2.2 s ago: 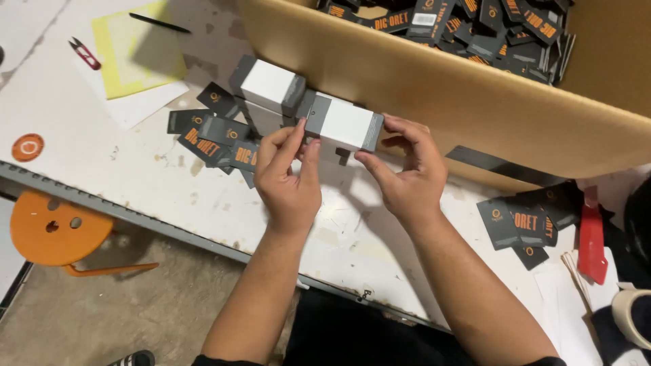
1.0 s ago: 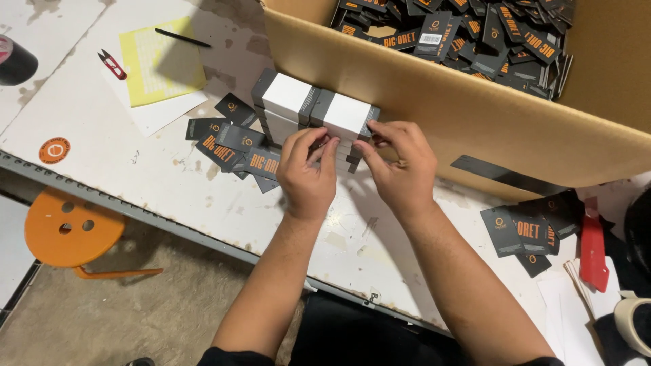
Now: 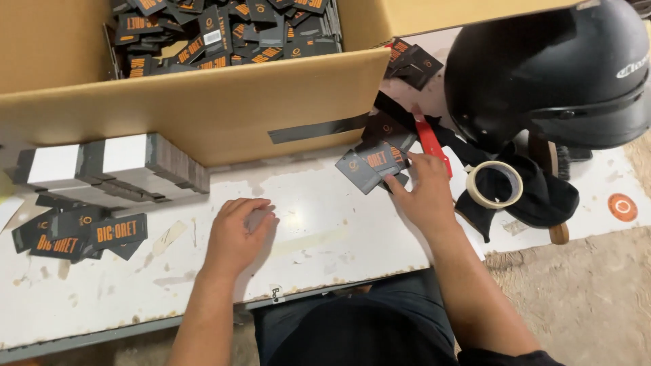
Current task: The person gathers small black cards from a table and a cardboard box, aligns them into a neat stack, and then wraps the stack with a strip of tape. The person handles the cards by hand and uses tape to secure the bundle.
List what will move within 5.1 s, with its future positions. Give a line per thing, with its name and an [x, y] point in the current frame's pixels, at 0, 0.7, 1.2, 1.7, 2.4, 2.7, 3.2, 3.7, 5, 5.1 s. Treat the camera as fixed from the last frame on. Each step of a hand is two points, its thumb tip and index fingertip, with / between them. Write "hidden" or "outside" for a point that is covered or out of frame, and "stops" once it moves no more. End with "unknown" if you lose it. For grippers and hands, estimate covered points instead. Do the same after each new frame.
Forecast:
stack of black cards: [362, 169] [372, 173] [350, 168] [342, 171] [356, 174] [344, 175] [347, 172] [354, 176] [359, 188] [356, 186]
black card with orange print: hidden hidden hidden hidden hidden [386, 180] [388, 165] [364, 170] hidden hidden
left hand: [271, 214]/[270, 205] [357, 178]/[354, 160] [326, 162]/[331, 168] [331, 162]/[332, 139] [352, 177]/[349, 152] [341, 173]/[332, 165] [338, 163]/[347, 144] [346, 167]/[355, 151] [355, 201]/[360, 158] [358, 197]/[361, 151]
right hand: [388, 177]/[407, 154] [374, 187]/[384, 158] [375, 181]/[381, 158] [380, 177]/[391, 147] [353, 188]/[366, 168] [391, 164]/[405, 162] [382, 173]/[397, 151] [368, 181]/[365, 167] [342, 226]/[359, 152] [341, 232]/[359, 151]

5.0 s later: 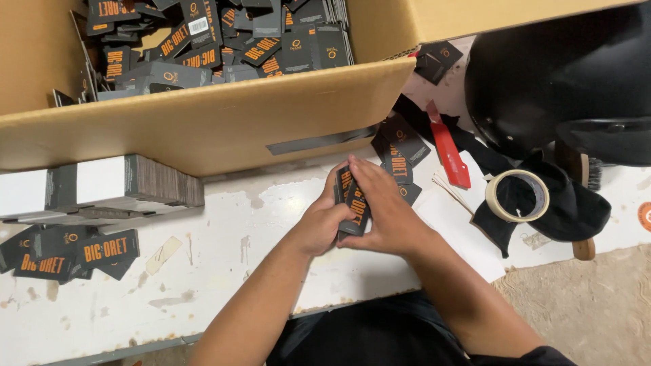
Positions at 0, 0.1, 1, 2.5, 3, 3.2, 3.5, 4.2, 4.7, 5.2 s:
stack of black cards: [352, 201] [348, 200] [353, 207] [341, 191] [340, 188] [339, 191] [339, 190] [337, 185] [342, 190] [330, 195]
black card with orange print: [399, 166] [399, 166] [399, 166] [399, 163] [349, 188] hidden hidden hidden hidden hidden
black card with orange print: [407, 192] [407, 192] [407, 192] [407, 192] [407, 192] [407, 192] [390, 187] [387, 182] [374, 169] [377, 198]
left hand: [348, 217]/[351, 167] [352, 213]/[352, 159] [361, 196]/[351, 166] [336, 194]/[342, 160] [345, 189]/[341, 155] [331, 180]/[341, 157] [332, 178]/[343, 154] [352, 198]/[342, 153] [362, 201]/[341, 156] [346, 207]/[323, 157]
right hand: [336, 247]/[350, 165] [335, 252]/[349, 164] [345, 246]/[363, 164] [425, 174]/[416, 177] [353, 220]/[359, 211] [362, 213]/[372, 196] [390, 197]/[406, 172] [392, 179]/[398, 163] [380, 183]/[383, 162] [342, 230]/[343, 205]

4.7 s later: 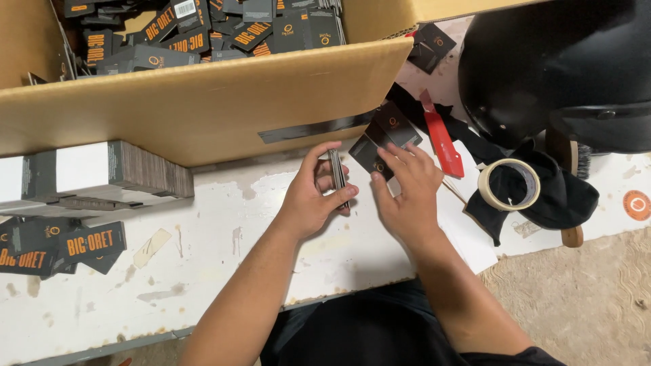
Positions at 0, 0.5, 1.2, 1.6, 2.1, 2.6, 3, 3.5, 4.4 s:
stack of black cards: [338, 179] [326, 183] [138, 297] [123, 303] [204, 285] [318, 180] [315, 190] [325, 199] [331, 193]
black card with orange print: [371, 157] [373, 186] [373, 186] [373, 186] [347, 160] [374, 169] [363, 193] [356, 208] hidden
black card with orange print: hidden [328, 180] [129, 258] [96, 266] hidden hidden hidden hidden hidden
left hand: [358, 190]/[336, 145] [342, 196]/[319, 144] [148, 291]/[100, 286] [126, 296]/[87, 290] [200, 282]/[200, 245] [324, 181]/[325, 151] [320, 195]/[323, 163] [334, 198]/[340, 173] [332, 203]/[339, 171]
right hand: [376, 172]/[379, 150] [338, 219]/[338, 194] [160, 252]/[164, 241] [133, 247]/[120, 232] [346, 168]/[359, 141] [378, 177]/[382, 152] [366, 191]/[363, 174] [364, 178]/[354, 172] [378, 163]/[385, 152]

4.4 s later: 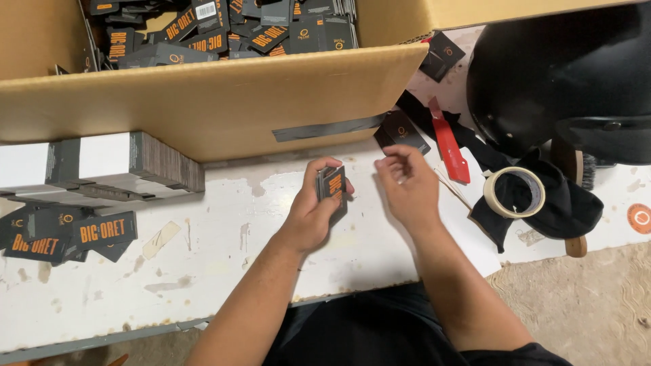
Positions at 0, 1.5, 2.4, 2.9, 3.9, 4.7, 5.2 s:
stack of black cards: [332, 189] [317, 187] stops
black card with orange print: [404, 133] [410, 133] [320, 185] hidden hidden hidden hidden
black card with orange print: hidden hidden [391, 138] [389, 133] [411, 127] [329, 179] hidden
left hand: [333, 200]/[340, 168] [322, 191]/[327, 155] [304, 175]/[320, 142] [316, 180]/[316, 144] [323, 189]/[323, 146] [322, 187]/[322, 146] [316, 185]/[314, 148]
right hand: [379, 163]/[387, 152] [421, 150]/[408, 143] [340, 201]/[347, 179] [384, 155]/[400, 142] [427, 130]/[421, 131] [344, 189]/[357, 180] [389, 128]/[383, 140]

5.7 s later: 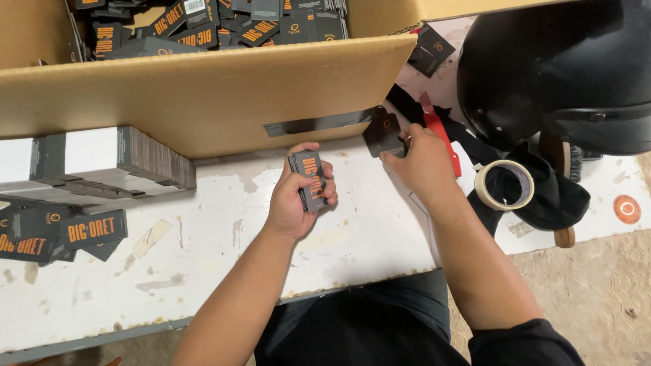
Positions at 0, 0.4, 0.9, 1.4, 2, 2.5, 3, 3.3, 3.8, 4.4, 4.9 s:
stack of black cards: [309, 181] [311, 180] [310, 182] [312, 185] [323, 189] [334, 204] [338, 203] [342, 199] [344, 203] [330, 187] [330, 185]
bunch of black cards: [430, 51] [430, 51] [430, 51] [430, 51] [430, 51] [430, 51] [430, 51] [430, 51] [430, 51] [409, 49] [410, 55]
black card with orange print: [388, 134] [415, 140] [376, 157] hidden hidden hidden hidden hidden hidden hidden hidden
left hand: [313, 182]/[314, 146] [314, 182]/[316, 145] [315, 183]/[319, 145] [313, 185]/[321, 148] [328, 184]/[330, 150] [339, 189]/[335, 153] [340, 183]/[340, 151] [347, 205]/[340, 149] [340, 193]/[338, 154] [324, 174]/[329, 159] [324, 172]/[330, 157]
right hand: [385, 159]/[405, 141] [436, 157]/[406, 141] [394, 174]/[373, 160] [384, 154]/[401, 141] [350, 186]/[367, 156] [317, 233]/[328, 167] [320, 236]/[335, 162] [324, 243]/[351, 157] [329, 248]/[350, 157] [386, 62]/[412, 56] [384, 48]/[413, 54]

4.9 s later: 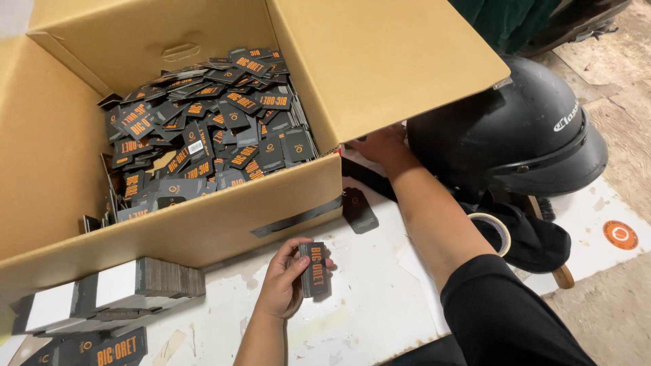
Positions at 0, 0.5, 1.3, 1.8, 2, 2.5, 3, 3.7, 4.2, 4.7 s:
stack of black cards: [314, 268] [315, 271] [313, 273] [313, 268] [303, 265] [303, 266] [299, 274] [308, 284] [298, 285] [293, 282]
red utility knife: [406, 210] [406, 210] [406, 210] [406, 210] [406, 210] [406, 210] [406, 210] [406, 210] [385, 246] [400, 222]
bunch of black cards: [365, 145] [366, 150] [364, 153] [369, 146] [379, 157] [355, 221] [313, 250] hidden hidden hidden
left hand: [307, 258]/[310, 243] [307, 260]/[312, 245] [306, 261]/[310, 246] [304, 256]/[307, 241] [293, 251]/[299, 240] [310, 256]/[307, 243] [308, 265]/[300, 249] [306, 267]/[310, 253] [299, 277]/[296, 257] [293, 275]/[293, 254]
right hand: [345, 143]/[373, 139] [349, 162]/[367, 145] [359, 174]/[371, 146] [357, 167]/[375, 136] [367, 175]/[383, 141] [344, 242]/[353, 200] [318, 268]/[333, 210] [318, 289]/[309, 262] [361, 261]/[361, 240] [401, 235]/[404, 213]

